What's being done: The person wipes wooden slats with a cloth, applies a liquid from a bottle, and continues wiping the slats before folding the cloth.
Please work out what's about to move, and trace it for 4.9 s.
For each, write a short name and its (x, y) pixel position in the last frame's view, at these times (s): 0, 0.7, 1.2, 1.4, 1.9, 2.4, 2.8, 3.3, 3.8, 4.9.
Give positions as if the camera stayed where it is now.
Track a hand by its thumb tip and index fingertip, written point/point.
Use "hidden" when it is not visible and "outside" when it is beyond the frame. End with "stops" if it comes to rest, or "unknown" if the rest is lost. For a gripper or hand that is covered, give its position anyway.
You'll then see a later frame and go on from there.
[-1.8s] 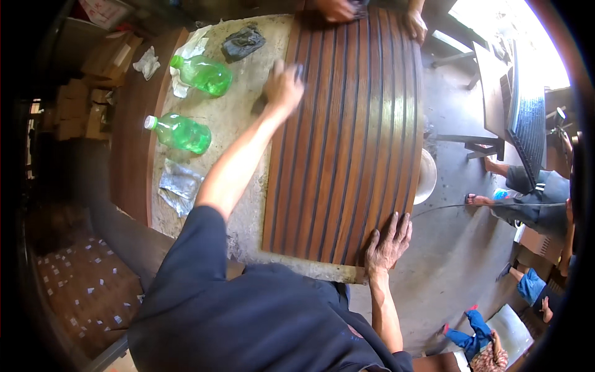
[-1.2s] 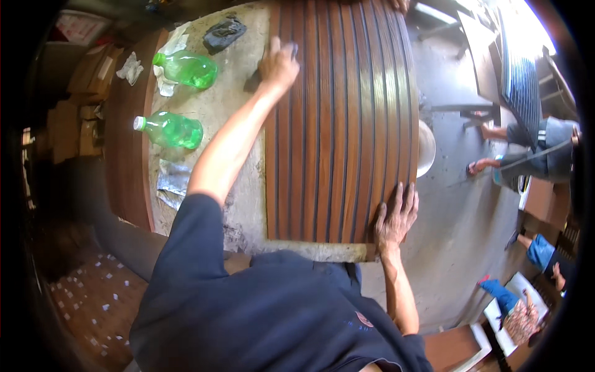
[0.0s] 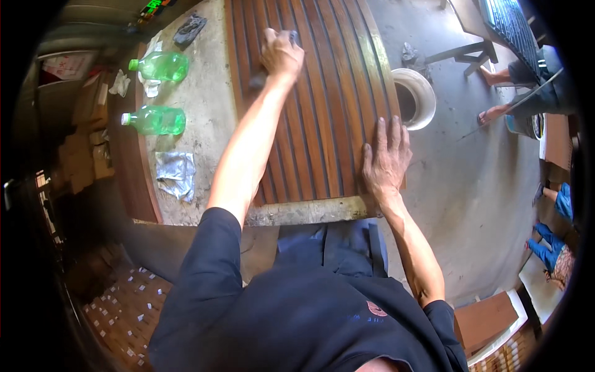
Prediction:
dark blue-grey rag: (273, 61) (277, 67) (262, 80) (302, 181) (257, 190) (267, 170) (325, 198) (360, 167) (357, 178) (342, 122)
left hand: (297, 50)/(295, 41) (300, 56)/(298, 47) (292, 68)/(290, 60) (323, 181)/(330, 168) (252, 176)/(253, 167) (249, 179)/(263, 158) (258, 168)/(260, 145) (279, 178)/(281, 155) stops
right hand: (370, 147)/(385, 119) (373, 145)/(389, 119) (367, 142)/(380, 116) (374, 145)/(387, 121) (371, 143)/(387, 123) (254, 183)/(277, 165) (323, 201)/(335, 191) (364, 179)/(368, 161) (362, 179)/(366, 165) (354, 137)/(356, 128)

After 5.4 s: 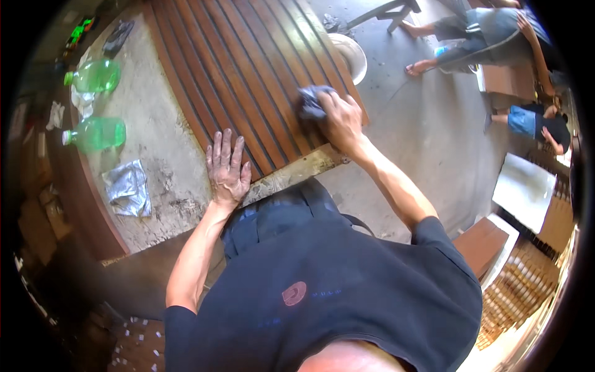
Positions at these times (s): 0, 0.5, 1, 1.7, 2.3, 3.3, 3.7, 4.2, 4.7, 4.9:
dark blue-grey rag: (314, 104) (317, 123) (291, 61) (266, 154) (192, 155) (186, 177) stops
white-grey cloth: (127, 189) (127, 189) (127, 189) (127, 189) (126, 199) (220, 215) (256, 220) (293, 219) (295, 215) (318, 225)
green plastic bottle with white cap: (98, 134) (98, 134) (98, 134) (98, 134) (98, 134) (92, 129) (97, 110) (163, 169) (211, 163) (271, 157)
left hand: (245, 163)/(242, 136) (241, 167)/(240, 140) (246, 155)/(240, 130) (227, 163)/(207, 146) (128, 196)/(113, 197) (100, 142)/(95, 131) (111, 112)/(104, 104) (163, 193)/(158, 153) (203, 179)/(188, 153) (261, 172)/(244, 143)
right hand: (318, 104)/(314, 88) (318, 123)/(320, 108) (301, 75)/(304, 66) (260, 151)/(251, 135) (175, 180)/(175, 167) (246, 203)/(231, 191) (278, 221)/(271, 202) (318, 224)/(312, 207) (325, 221)/(318, 204) (345, 229)/(338, 212)

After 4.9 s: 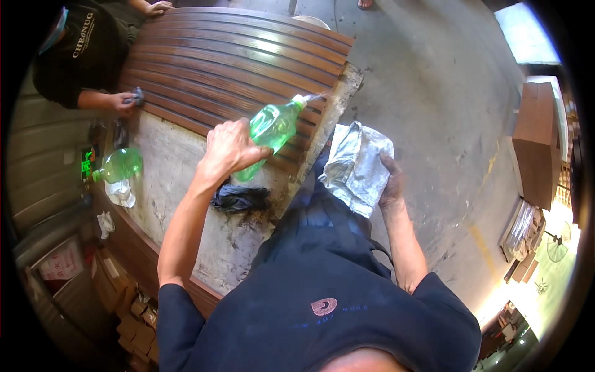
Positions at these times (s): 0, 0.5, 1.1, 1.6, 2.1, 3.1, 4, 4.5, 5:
white-grey cloth: (357, 167) (359, 155) (349, 166) (351, 165) (341, 159) (345, 183) (354, 173) (359, 169) (340, 176)
green plastic bottle with white cap: (269, 133) (262, 85) (160, 146) (131, 110) (160, 98) (142, 151) (224, 160) (175, 131) (195, 121)
left hand: (266, 147)/(244, 137) (261, 96)/(240, 91) (164, 148)/(151, 153) (133, 103)/(124, 115) (158, 102)/(143, 101) (142, 149)/(135, 155) (209, 168)/(199, 162) (182, 143)/(171, 135) (186, 129)/(178, 129)
right hand: (380, 155)/(366, 144) (383, 144)/(367, 136) (377, 147)/(358, 137) (380, 147)/(363, 135) (372, 142)/(356, 132) (375, 162)/(358, 150) (383, 156)/(368, 146) (393, 155)/(376, 142) (374, 157)/(358, 146)

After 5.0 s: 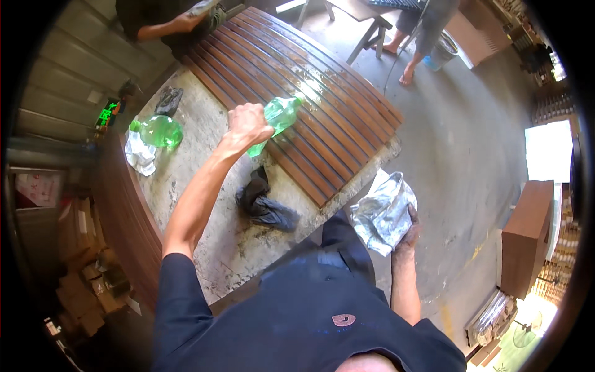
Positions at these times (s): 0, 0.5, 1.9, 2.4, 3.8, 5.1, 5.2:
white-grey cloth: (384, 211) (402, 198) (329, 167) (330, 136) (375, 125) (313, 178) (317, 185)
green plastic bottle with white cap: (275, 121) (236, 100) (200, 175) stops
left hand: (269, 123)/(257, 120) (245, 104)/(230, 101) (318, 209)/(302, 198) (321, 176)/(304, 165) (321, 189)/(306, 183) (309, 213)/(295, 210) (310, 219)/(295, 217)
right hand: (410, 204)/(398, 194) (426, 190)/(413, 180) (315, 179)/(299, 163) (320, 156)/(309, 138) (364, 138)/(351, 121) (304, 198)/(287, 184) (306, 206)/(288, 194)

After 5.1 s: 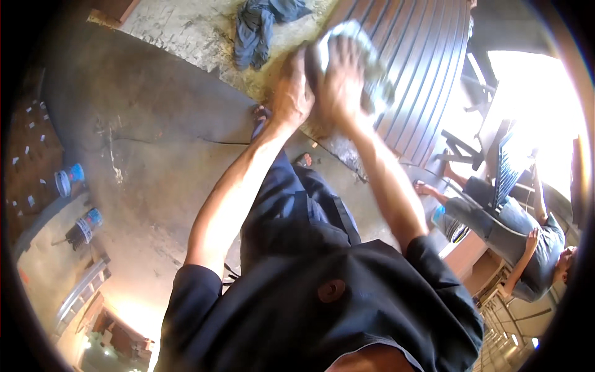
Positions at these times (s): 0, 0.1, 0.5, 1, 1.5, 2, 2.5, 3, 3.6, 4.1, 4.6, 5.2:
white-grey cloth: (351, 67) (341, 74) (334, 89) (363, 46) (347, 116) (388, 76) (382, 115) (402, 140) (448, 99) (450, 117) (447, 216) (360, 201)
left hand: (300, 67)/(303, 43) (290, 69)/(294, 42) (287, 93)/(290, 75) (290, 89)/(293, 69) (292, 101)/(296, 81) (307, 95)/(314, 73) (306, 97)/(311, 76) (343, 80)/(335, 56) (362, 78)/(359, 52) (360, 80)/(356, 54) (364, 104)/(362, 73) (369, 187)/(367, 168)
right hand: (318, 58)/(336, 32) (305, 64)/(320, 35) (308, 96)/(306, 62) (329, 75)/(325, 54) (320, 113)/(319, 85) (354, 70)/(361, 47) (354, 113)/(360, 84) (383, 121)/(394, 97) (435, 80)/(446, 67) (446, 111)/(454, 98) (432, 185)/(430, 172) (403, 196)/(411, 180)

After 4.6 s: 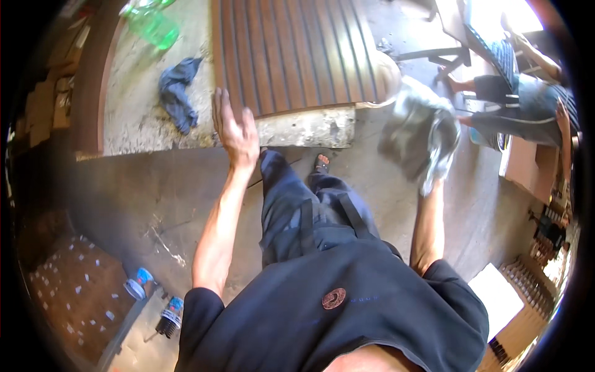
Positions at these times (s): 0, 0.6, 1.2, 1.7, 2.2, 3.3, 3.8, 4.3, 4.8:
white-grey cloth: (423, 133) (301, 183) (310, 90) (351, 67) (366, 31) (290, 80) (204, 70) (204, 69) (250, 131)
brown slatted wooden panel: (293, 33) (293, 33) (294, 32) (291, 24) (301, 8) (288, 25) (278, 32) (283, 45) (301, 48)
left hand: (246, 110)/(227, 93) (294, 167)/(288, 153) (319, 98)/(328, 74) (360, 70)/(366, 54) (372, 45)/(379, 30) (299, 76)/(300, 55) (214, 66)/(210, 54) (216, 69)/(212, 51) (249, 127)/(249, 105)
right hand: (378, 116)/(370, 105) (339, 151)/(342, 130) (377, 74)/(384, 60) (388, 72)/(383, 57) (405, 71)/(388, 57) (388, 85)/(380, 80) (378, 81)/(373, 78) (377, 79)/(376, 72) (384, 80)/(383, 70)

